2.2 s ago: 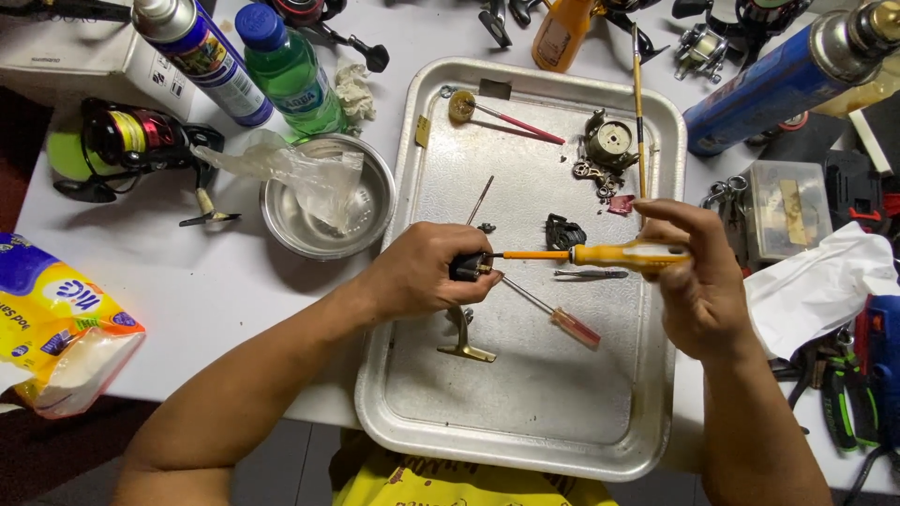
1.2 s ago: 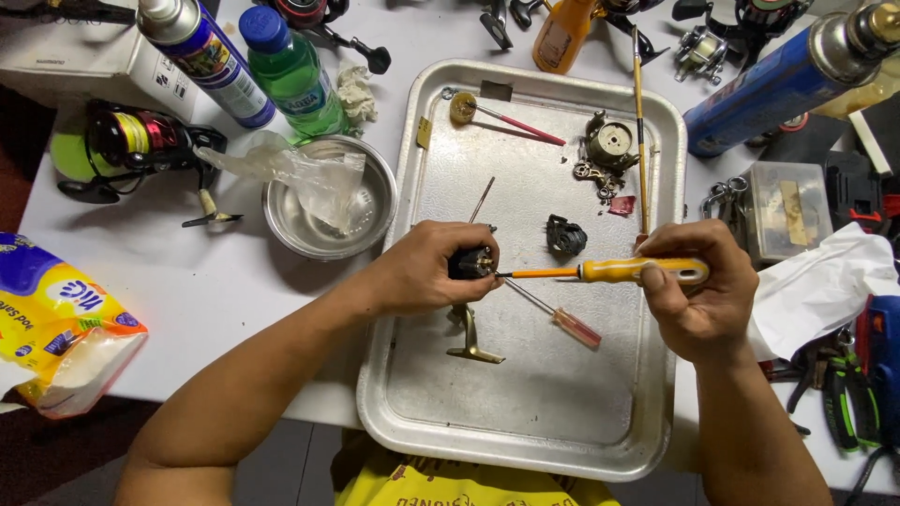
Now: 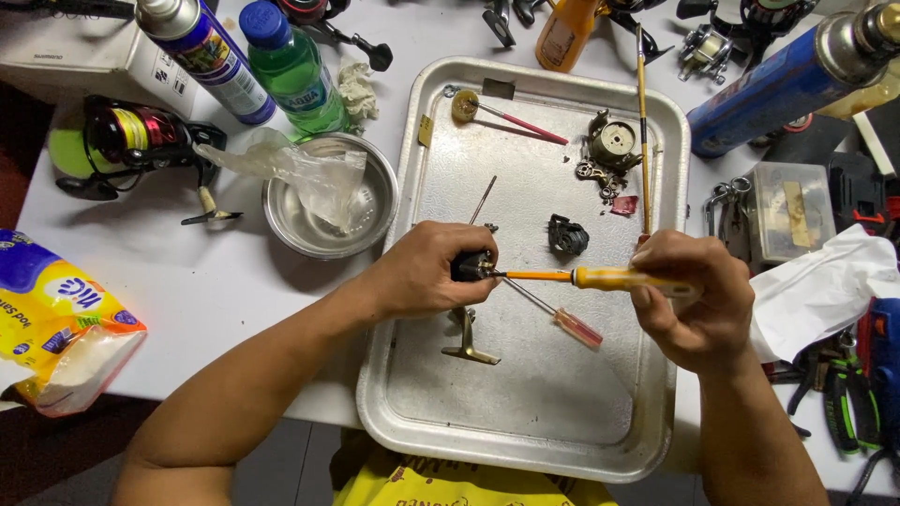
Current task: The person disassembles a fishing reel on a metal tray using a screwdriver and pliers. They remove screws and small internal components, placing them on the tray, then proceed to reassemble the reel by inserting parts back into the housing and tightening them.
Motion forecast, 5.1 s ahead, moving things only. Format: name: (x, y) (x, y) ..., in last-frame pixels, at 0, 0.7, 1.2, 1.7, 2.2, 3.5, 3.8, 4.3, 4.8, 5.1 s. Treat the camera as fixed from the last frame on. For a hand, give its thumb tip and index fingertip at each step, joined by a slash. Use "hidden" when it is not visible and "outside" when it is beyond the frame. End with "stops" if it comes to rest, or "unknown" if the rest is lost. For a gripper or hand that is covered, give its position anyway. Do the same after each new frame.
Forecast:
yellow screwdriver: (602, 278) (596, 275) (596, 270) (596, 272) (595, 271) (608, 269) (608, 267) (616, 257) (612, 257) (607, 262)
right hand: (639, 288)/(648, 262) (651, 276)/(631, 245) (673, 277)/(640, 233) (641, 287)/(648, 240) (657, 265)/(634, 245) (647, 284)/(666, 238) (643, 282)/(666, 237) (656, 268)/(666, 242) (652, 265)/(660, 242) (643, 284)/(660, 250)

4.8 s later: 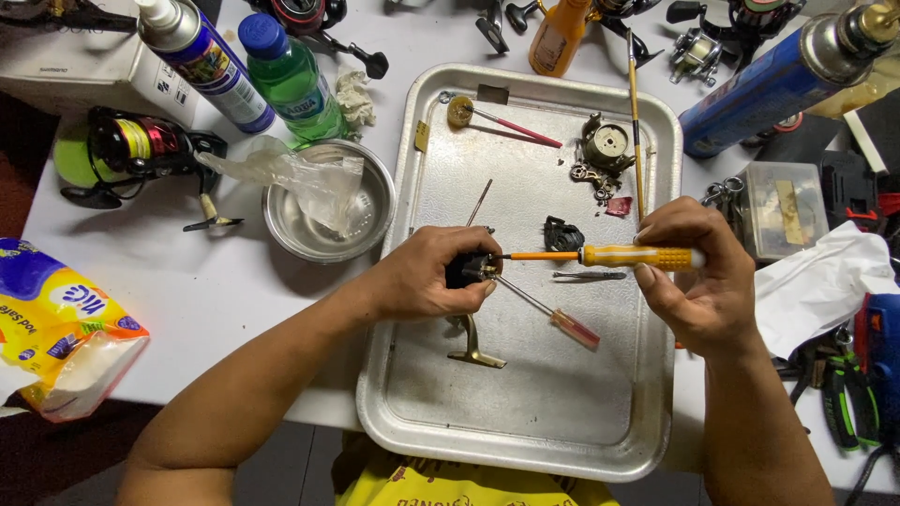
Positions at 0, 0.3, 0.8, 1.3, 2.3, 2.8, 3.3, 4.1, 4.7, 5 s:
yellow screwdriver: (605, 256) (600, 261) (601, 262) (600, 260) (599, 267) (595, 266) (598, 274) (594, 272) stops
right hand: (643, 263)/(651, 240) (636, 282)/(650, 248) (645, 279)/(659, 231) (651, 262)/(656, 217) (635, 276)/(645, 251) (628, 281)/(640, 255) (646, 286)/(661, 233) (668, 265)/(619, 237) (669, 259)/(631, 227) (654, 271)/(636, 221)

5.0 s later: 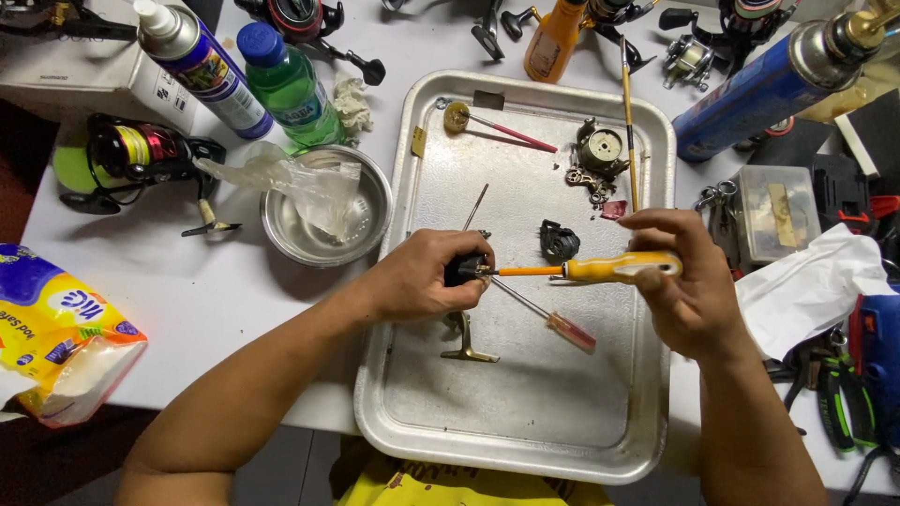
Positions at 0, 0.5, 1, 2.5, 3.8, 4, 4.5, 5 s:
yellow screwdriver: (589, 270) (592, 265) (602, 256) (600, 258) (615, 274) (619, 274) (607, 268) (605, 269)
left hand: (481, 287)/(487, 276) (484, 284)/(488, 273) (486, 289)/(490, 280) (493, 294)/(490, 265) (495, 300)/(497, 266) (496, 298)/(498, 262) (486, 269)/(494, 251) (489, 270)/(496, 257)
right hand: (648, 273)/(630, 225) (627, 281)/(643, 236) (637, 268)/(646, 245) (646, 268)/(654, 218) (656, 278)/(667, 248) (667, 282)/(676, 251) (652, 277)/(660, 248) (646, 276)/(657, 249)

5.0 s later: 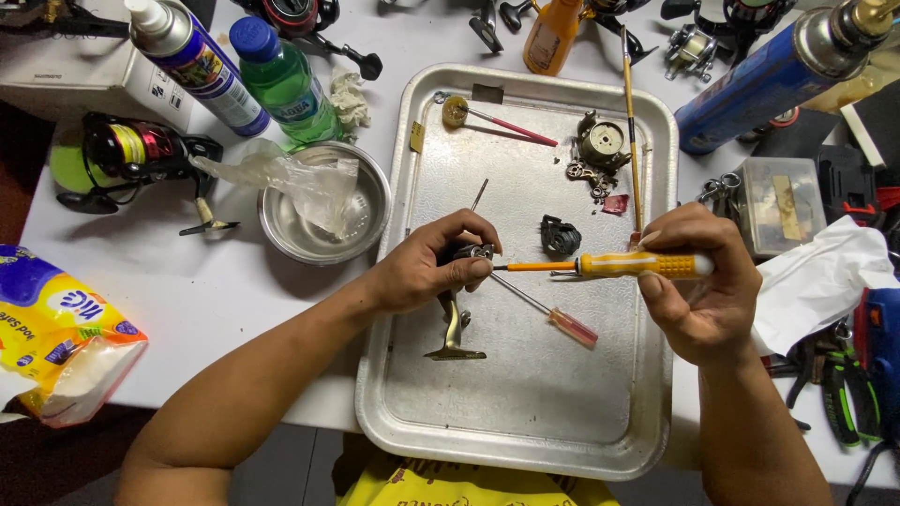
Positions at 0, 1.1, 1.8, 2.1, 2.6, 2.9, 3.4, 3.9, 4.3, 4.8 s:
yellow screwdriver: (605, 264) (602, 274) (597, 270) (532, 303) stops
left hand: (487, 267)/(495, 254) (495, 283)/(501, 274) (496, 286)/(500, 274) (495, 280)/(497, 272) (492, 270)/(501, 265) (493, 273)/(504, 266) (493, 272)/(506, 267) (487, 268)/(507, 261) (488, 261)/(492, 247) (489, 253)/(489, 247)
right hand: (647, 272)/(658, 244) (658, 289)/(655, 236) (636, 279)/(653, 238) (622, 255)/(620, 244) (557, 278)/(562, 256) (500, 297)/(503, 255) (495, 288)/(502, 250) (492, 275)/(494, 252) (505, 271)/(505, 250) (494, 270)/(500, 246)

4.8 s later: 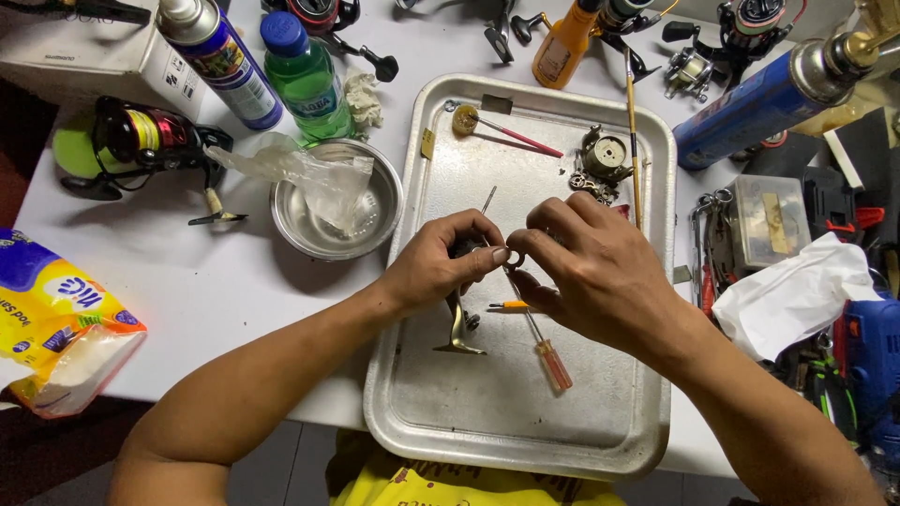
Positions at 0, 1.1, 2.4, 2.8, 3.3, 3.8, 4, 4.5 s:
black fishing reel body with gold foot: (457, 277) (398, 219) (501, 256) (520, 269) (485, 214) (504, 221) (506, 233) (504, 255)
small metal retaining ring plate: (513, 257) hidden (443, 195) stops
left hand: (505, 252)/(503, 247) (372, 135)/(426, 158) (490, 251)/(509, 211) (516, 267)/(536, 231) (460, 196)/(461, 184) (478, 237)/(477, 213) (489, 256)/(487, 231) (492, 293)/(490, 251)
right hand: (510, 269)/(517, 246) (451, 207)/(444, 187) (567, 293)/(557, 280) (558, 320)/(563, 301) (578, 261)/(585, 259) (589, 281)/(591, 274) (589, 284)/(602, 282) (588, 298)/(592, 282)

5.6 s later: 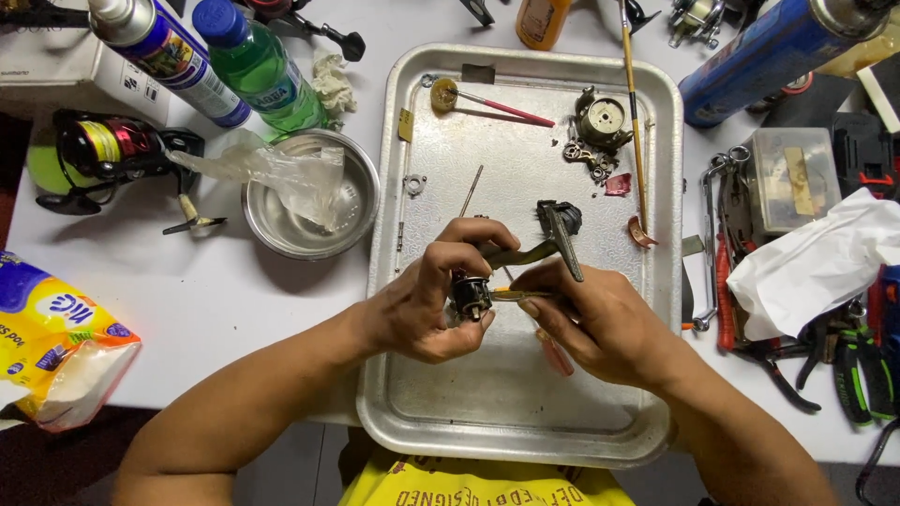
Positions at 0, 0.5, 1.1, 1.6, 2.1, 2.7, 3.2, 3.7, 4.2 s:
black fishing reel body with gold foot: (488, 274) (491, 278) (492, 279) (492, 278) (493, 276) (496, 276) (491, 272) (484, 243) (440, 183)
metal tweezers: (527, 295) (527, 299) (530, 300) (534, 298) (532, 296) (536, 297) (533, 299) (557, 271) (554, 257)
left hand: (490, 313)/(483, 276) (498, 317)/(495, 279) (499, 309)/(507, 298) (498, 306)/(507, 295) (503, 301)/(505, 291) (508, 304)/(507, 289) (507, 305)/(511, 283) (495, 288)/(495, 249) (391, 173)/(426, 165)
right hand: (528, 308)/(520, 295) (525, 309)/(519, 294) (528, 304)/(517, 297) (532, 306)/(523, 293) (527, 300)/(520, 292) (531, 302)/(525, 292) (532, 300)/(526, 295) (554, 278)/(544, 260) (551, 262)/(553, 246)

